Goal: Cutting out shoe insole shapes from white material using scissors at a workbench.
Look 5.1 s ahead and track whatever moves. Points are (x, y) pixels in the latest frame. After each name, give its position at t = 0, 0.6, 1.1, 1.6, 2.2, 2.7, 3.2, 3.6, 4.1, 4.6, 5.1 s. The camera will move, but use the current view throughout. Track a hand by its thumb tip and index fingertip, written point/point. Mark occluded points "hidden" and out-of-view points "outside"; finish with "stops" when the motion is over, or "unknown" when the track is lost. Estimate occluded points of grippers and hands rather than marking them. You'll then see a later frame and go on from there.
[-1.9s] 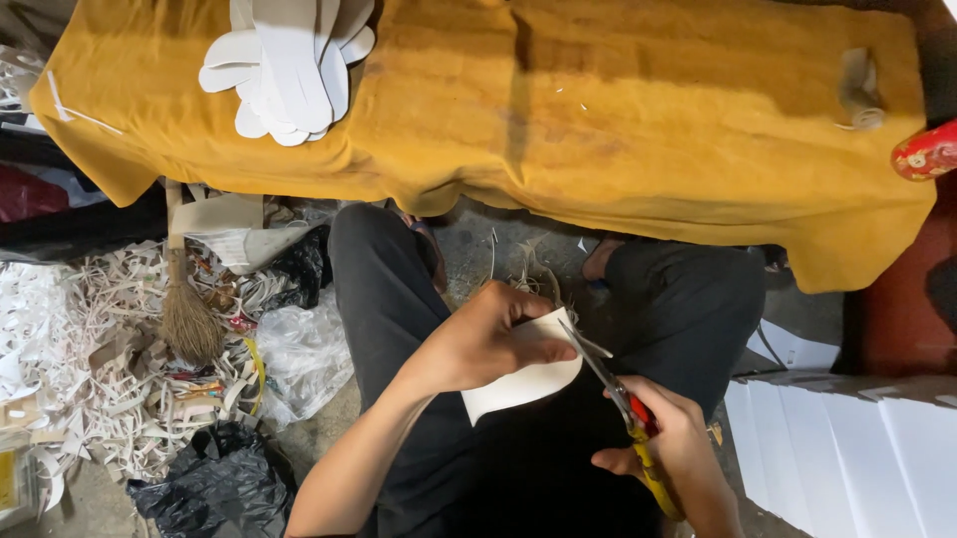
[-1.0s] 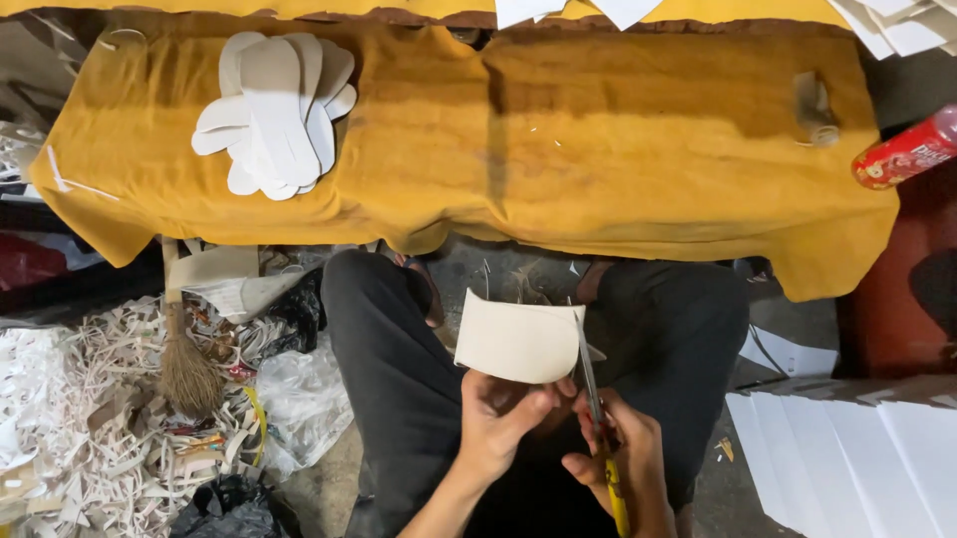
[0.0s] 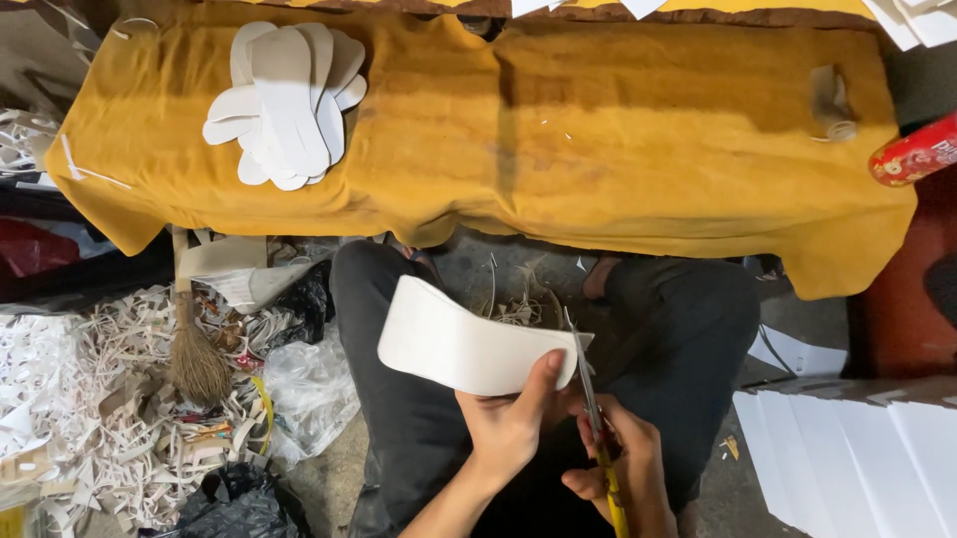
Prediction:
scissors with red and yellow handles: (597, 423) (616, 429) (611, 423) (615, 430) (607, 425) (606, 425) (603, 424) (607, 424) (602, 434) stops
white insole piece: (476, 347) (488, 313) (496, 303) (512, 308) (502, 296) (499, 295) (496, 299) (505, 305) (494, 276) (496, 281) (513, 292)
left hand: (557, 356)/(553, 361) (566, 352)/(555, 373) (579, 362)/(566, 377) (553, 338)/(541, 378) (550, 337)/(532, 377) (548, 336)/(531, 378) (545, 336)/(538, 365) (557, 350)/(538, 379) (530, 327)/(511, 297) (538, 336)/(512, 294) (547, 349)/(522, 307)
right hand: (566, 468)/(566, 414) (578, 470)/(596, 423) (581, 473)/(591, 425) (580, 466)/(601, 428) (572, 463)/(592, 428) (572, 462)/(588, 428) (574, 466)/(583, 430) (577, 467)/(584, 429) (572, 477)/(584, 441) stops

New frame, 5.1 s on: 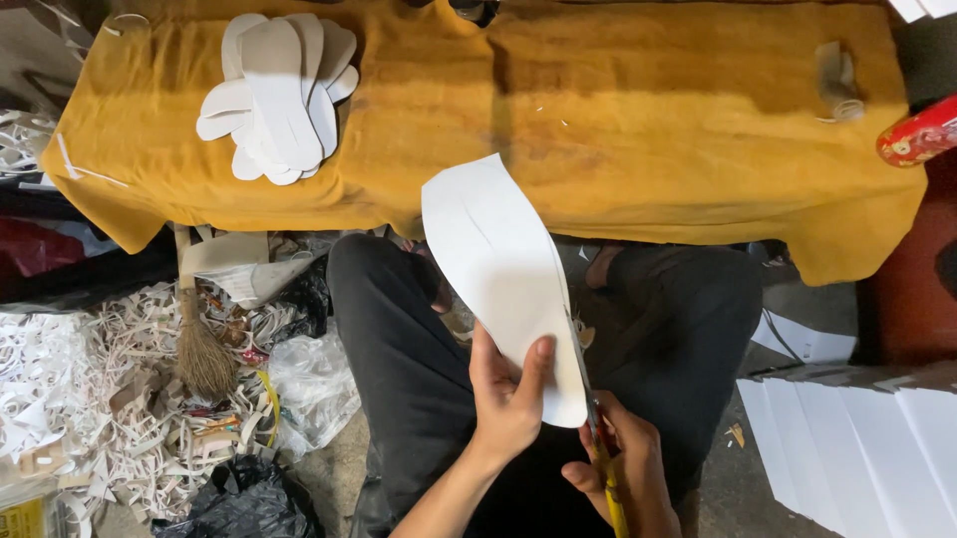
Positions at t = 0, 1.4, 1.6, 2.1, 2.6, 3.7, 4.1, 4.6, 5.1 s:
white insole piece: (505, 284) (514, 308) (511, 309) (516, 327) (528, 347) (529, 362) (531, 366) stops
left hand: (539, 341)/(515, 298) (536, 334)/(527, 345) (529, 333)/(525, 330) (528, 326)/(532, 306) (536, 342)/(541, 337) (539, 330)/(543, 342) (542, 335)/(547, 345) (541, 328)/(547, 335) (546, 332)/(549, 350)
right hand: (570, 468)/(579, 436) (577, 475)/(570, 433) (557, 460)/(570, 433) (568, 443)/(559, 428) (591, 430)/(574, 427) (597, 432)/(582, 442) (594, 437)/(591, 438) (601, 414)/(599, 444) (608, 402)/(590, 433)

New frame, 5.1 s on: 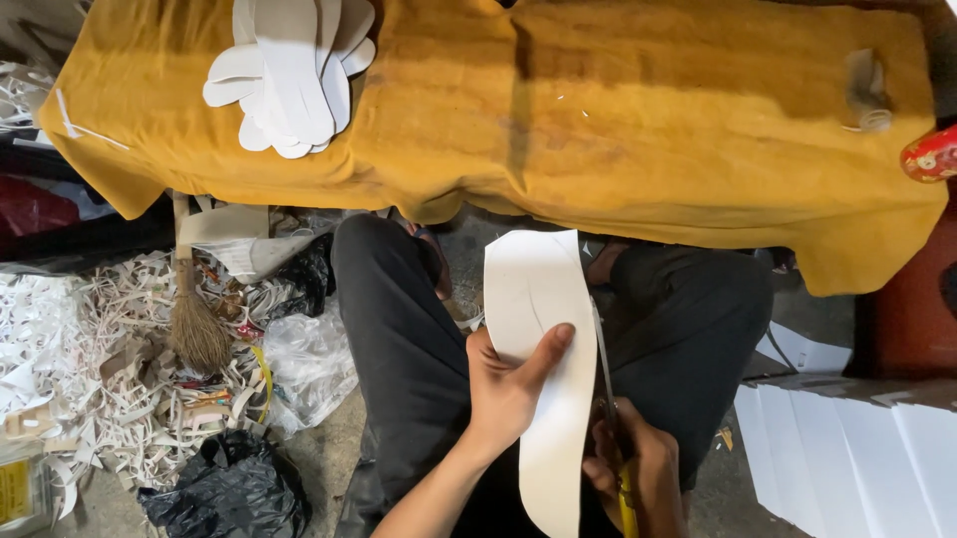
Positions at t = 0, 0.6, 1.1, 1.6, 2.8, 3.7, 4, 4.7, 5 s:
white insole piece: (549, 366) (555, 356) (555, 359) (554, 358) (557, 357) (566, 367) (563, 371) (561, 386) (562, 390)
left hand: (563, 327)/(564, 345) (575, 341)/(571, 352) (567, 330)/(535, 376) (565, 338)/(527, 385) (571, 340)/(537, 381) (582, 348)/(553, 384) (578, 344)/(553, 384) (583, 353)/(557, 388) (587, 359)/(572, 386)
right hand: (614, 400)/(594, 430) (591, 452)/(597, 431) (588, 460)/(588, 425) stops

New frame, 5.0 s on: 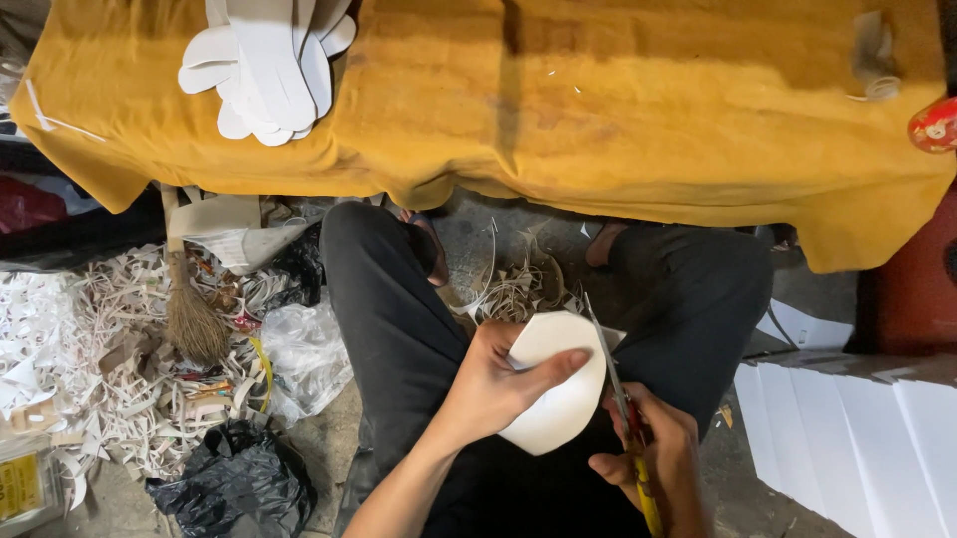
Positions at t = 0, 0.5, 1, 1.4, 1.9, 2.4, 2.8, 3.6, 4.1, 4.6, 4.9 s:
scissors with red and yellow handles: (625, 411) (622, 410) (626, 411) (629, 410) (637, 410) (609, 405) (604, 409) (621, 412) (630, 412) stops
white insole piece: (556, 384) (544, 393) (532, 401) (527, 406) (518, 399) (513, 369) (465, 369) (482, 351) (480, 339) (476, 329) (487, 326)
left hand: (581, 352)/(566, 380) (583, 356)/(529, 389) (576, 360)/(512, 380) (578, 369)/(509, 382) (560, 392)/(545, 392) (565, 420)/(564, 405) (573, 345)/(577, 408) (588, 352)/(560, 411) (584, 354)/(553, 407) stops
right hand: (589, 455)/(600, 405) (586, 460)/(606, 404) (587, 465)/(606, 398) (589, 468)/(614, 396) (587, 462)/(623, 397) (568, 447)/(589, 396) (568, 462)/(581, 410) (580, 456)/(601, 398) (582, 461)/(609, 394) (590, 457)/(621, 393) (589, 452)/(622, 390)

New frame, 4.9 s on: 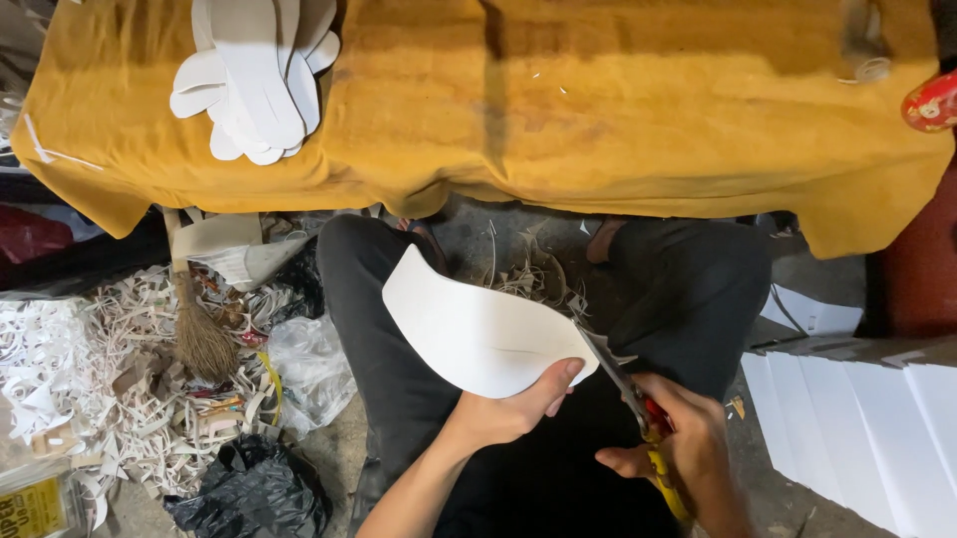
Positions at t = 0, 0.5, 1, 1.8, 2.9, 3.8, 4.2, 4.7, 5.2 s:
scissors with red and yellow handles: (637, 408) (647, 416) (598, 321) (544, 304) (541, 330) (607, 337) (589, 405) (587, 429) (593, 430)
white insole piece: (483, 333) (480, 326) (481, 313) (243, 60) stops
white insole blank with traced outline: hidden hidden hidden outside outside (512, 299) (507, 370) (510, 388) (510, 387)
left hand: (580, 357)/(543, 414) (576, 357)/(536, 412) (549, 333)/(548, 326) (296, 61)/(294, 60) outside (524, 363)/(508, 321) (516, 354)/(508, 352) (517, 367)/(499, 386) (518, 371)/(506, 373)
right hand: (593, 454)/(624, 389) (603, 457)/(638, 390) (571, 333)/(584, 363) (529, 314)/(530, 316) (522, 327)/(533, 332) (568, 350)/(572, 340) (552, 427)/(554, 403) (572, 454)/(543, 406) (571, 465)/(566, 419)

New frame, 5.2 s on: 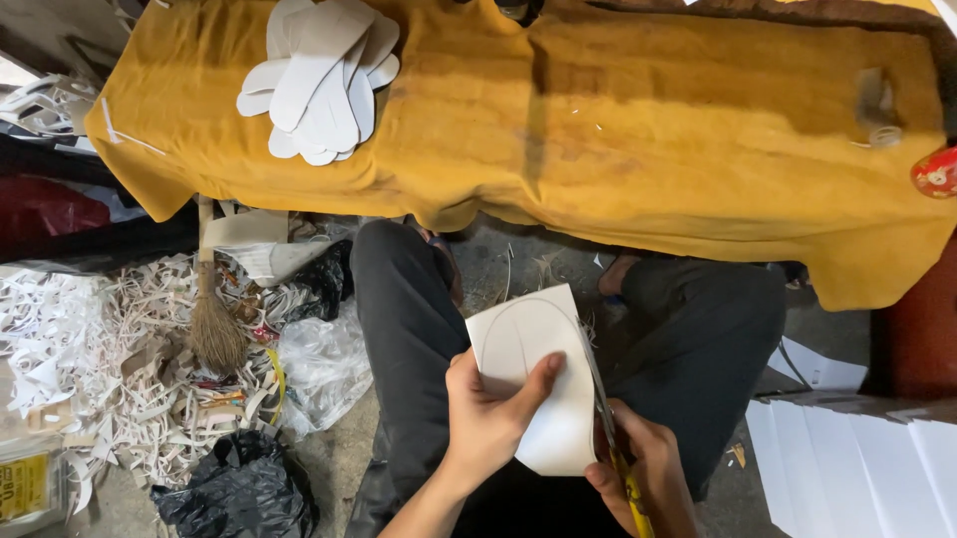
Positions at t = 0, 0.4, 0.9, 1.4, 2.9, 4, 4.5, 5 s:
scissors with red and yellow handles: (610, 430) (611, 431) (617, 428) (627, 432) (638, 424) (601, 420) stops
white insole blank with traced outline: (537, 380) (534, 377) (545, 385) (557, 408) (514, 429) (480, 361) (474, 370) (475, 353)
left hand: (553, 356)/(539, 359) (545, 348)/(519, 390) (562, 360)/(546, 389) (578, 372)/(529, 407) (582, 386)/(510, 383) (562, 351)/(577, 410) (576, 359)/(573, 424) (556, 351)/(571, 389)
right hand: (590, 457)/(582, 422) (587, 468)/(588, 434) (590, 464)/(604, 445) (601, 481)/(599, 415) (599, 483)/(620, 409) (571, 455)/(576, 432) (576, 459)/(576, 416) (575, 460)/(581, 426)

